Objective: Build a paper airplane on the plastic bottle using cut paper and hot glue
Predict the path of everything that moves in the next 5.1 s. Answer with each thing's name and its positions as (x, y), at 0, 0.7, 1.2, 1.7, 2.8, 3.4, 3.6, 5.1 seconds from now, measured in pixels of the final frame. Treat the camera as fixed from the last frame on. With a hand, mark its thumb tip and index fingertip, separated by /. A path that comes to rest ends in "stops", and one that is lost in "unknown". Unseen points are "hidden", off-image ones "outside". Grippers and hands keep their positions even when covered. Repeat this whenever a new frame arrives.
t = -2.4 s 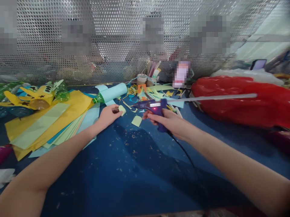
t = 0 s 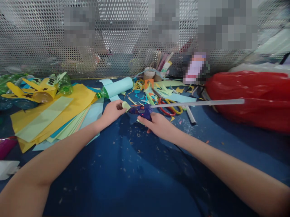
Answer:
purple hot glue gun: (143, 112) (151, 106) (223, 110) hidden (212, 119) stops
light green folded paper tail piece: (126, 107) (126, 106) (127, 107) (127, 107) (132, 111) stops
left hand: (126, 109)/(126, 107) (126, 109)/(126, 107) (125, 107)/(125, 108) (125, 107)/(125, 109) (132, 113)/(130, 115) (131, 114)/(130, 115) (132, 114)/(130, 115) (133, 117)/(132, 115)
right hand: (137, 117)/(144, 123) (144, 110)/(147, 117) (220, 102)/(212, 112) unknown

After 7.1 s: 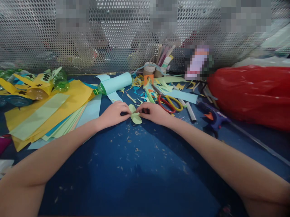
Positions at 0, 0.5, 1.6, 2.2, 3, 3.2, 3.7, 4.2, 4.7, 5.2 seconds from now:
light green folded paper tail piece: (132, 109) (132, 110) (134, 109) (133, 104) (135, 102) (135, 101) (134, 100) (134, 98) (134, 104) (139, 112)
light green rounded paper piece: (137, 119) (137, 120) (137, 120) (135, 117) (134, 116) (135, 115) (135, 114) (136, 112) (135, 117) (139, 121)
left hand: (131, 115)/(131, 116) (131, 115)/(131, 117) (127, 114)/(130, 113) (131, 108)/(132, 103) (131, 110)/(132, 109) (131, 110)/(131, 108) (131, 110)/(130, 109) (130, 107)/(129, 106) (115, 87)/(116, 83) (120, 88)/(118, 74)
right hand: (138, 114)/(137, 113) (139, 114)/(135, 115) (137, 113)/(140, 113) (137, 109)/(139, 108) (137, 111)/(136, 109) (138, 109)/(136, 108) (138, 108)/(137, 108) (138, 107)/(139, 105) (136, 111)/(138, 110) (145, 111)/(142, 108)

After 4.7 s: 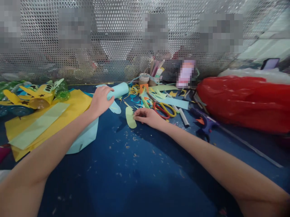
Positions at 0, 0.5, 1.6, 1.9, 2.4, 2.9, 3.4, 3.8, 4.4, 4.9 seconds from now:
purple hot glue gun: (205, 122) (205, 122) (201, 103) (199, 94) (170, 96) (154, 107) (150, 110) (151, 109) (151, 109) (161, 106)
light green folded paper tail piece: (129, 112) (135, 119) (129, 123) stops
green bottle with light blue paper wrap and wings: (113, 92) (114, 91) (120, 107) (118, 104) (116, 112) (118, 115) stops
left hand: (113, 96)/(114, 92) (118, 96)/(116, 84) (124, 114)/(126, 96) (124, 109)/(122, 94) (120, 119)/(122, 102) (127, 119)/(124, 103) (127, 120)/(124, 105) stops
right hand: (133, 118)/(135, 117) (141, 117)/(138, 115) unknown

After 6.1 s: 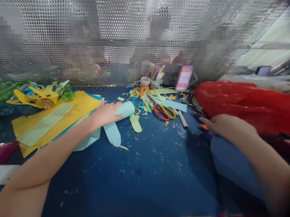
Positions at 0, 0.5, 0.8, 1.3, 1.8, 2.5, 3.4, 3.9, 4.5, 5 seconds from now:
light green folded paper tail piece: (134, 119) (133, 120) (142, 89) (136, 109) (135, 109) (135, 109) (138, 112) (137, 100) (147, 97) (153, 91)
light green rounded paper piece: (137, 127) (138, 129) (149, 103) (141, 119) (140, 119) (139, 120) (140, 121) (138, 115) (148, 110) (152, 103)
green bottle with light blue paper wrap and wings: (117, 112) (117, 112) (121, 116) (124, 119) (123, 119) (123, 119) (123, 119) (123, 109) (128, 107) (133, 99)
left hand: (124, 115)/(121, 105) (123, 115)/(121, 103) (127, 119)/(127, 107) (130, 124)/(131, 109) (130, 124)/(131, 109) (130, 123)/(131, 109) (130, 124)/(131, 110) (130, 117)/(132, 100) (113, 88)/(113, 81) (118, 97)/(114, 92)

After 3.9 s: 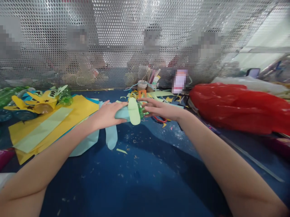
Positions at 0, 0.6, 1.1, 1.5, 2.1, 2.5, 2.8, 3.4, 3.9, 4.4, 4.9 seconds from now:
light green folded paper tail piece: (133, 104) (143, 101) (148, 95) (144, 97) (143, 102) (142, 98) (142, 98) (138, 93) (127, 79) (132, 93) (131, 92)
light green rounded paper piece: (135, 118) (145, 113) (149, 106) (144, 106) (143, 110) (143, 107) (142, 107) (140, 101) (130, 87) (133, 101) (133, 100)
green bottle with light blue paper wrap and wings: (120, 113) (126, 110) (130, 102) (127, 103) (126, 106) (126, 104) (126, 104) (123, 101) (115, 94) (119, 99) (119, 99)
light blue paper strip: (174, 108) (174, 108) (174, 108) (174, 108) (174, 108) (174, 108) (174, 108) (174, 108) (174, 108) (164, 105) (167, 105)
left hand: (128, 120)/(129, 104) (110, 93)/(111, 86) (116, 101)/(112, 96) (114, 101)/(110, 100) (110, 99)/(110, 103) (110, 100)/(108, 103) (109, 101)/(108, 102) (106, 101)/(108, 101) (98, 97)/(100, 98) (104, 100)/(102, 98) (107, 105)/(106, 99)
right hand: (144, 108)/(136, 100) (149, 105)/(142, 99) (152, 100)/(148, 96) (146, 101)/(146, 96) (143, 104)/(143, 102) (143, 103)/(144, 96) (142, 103)/(142, 98) (149, 96)/(149, 92) (151, 104)/(150, 104) (170, 106)/(169, 101) (172, 102)/(171, 100)

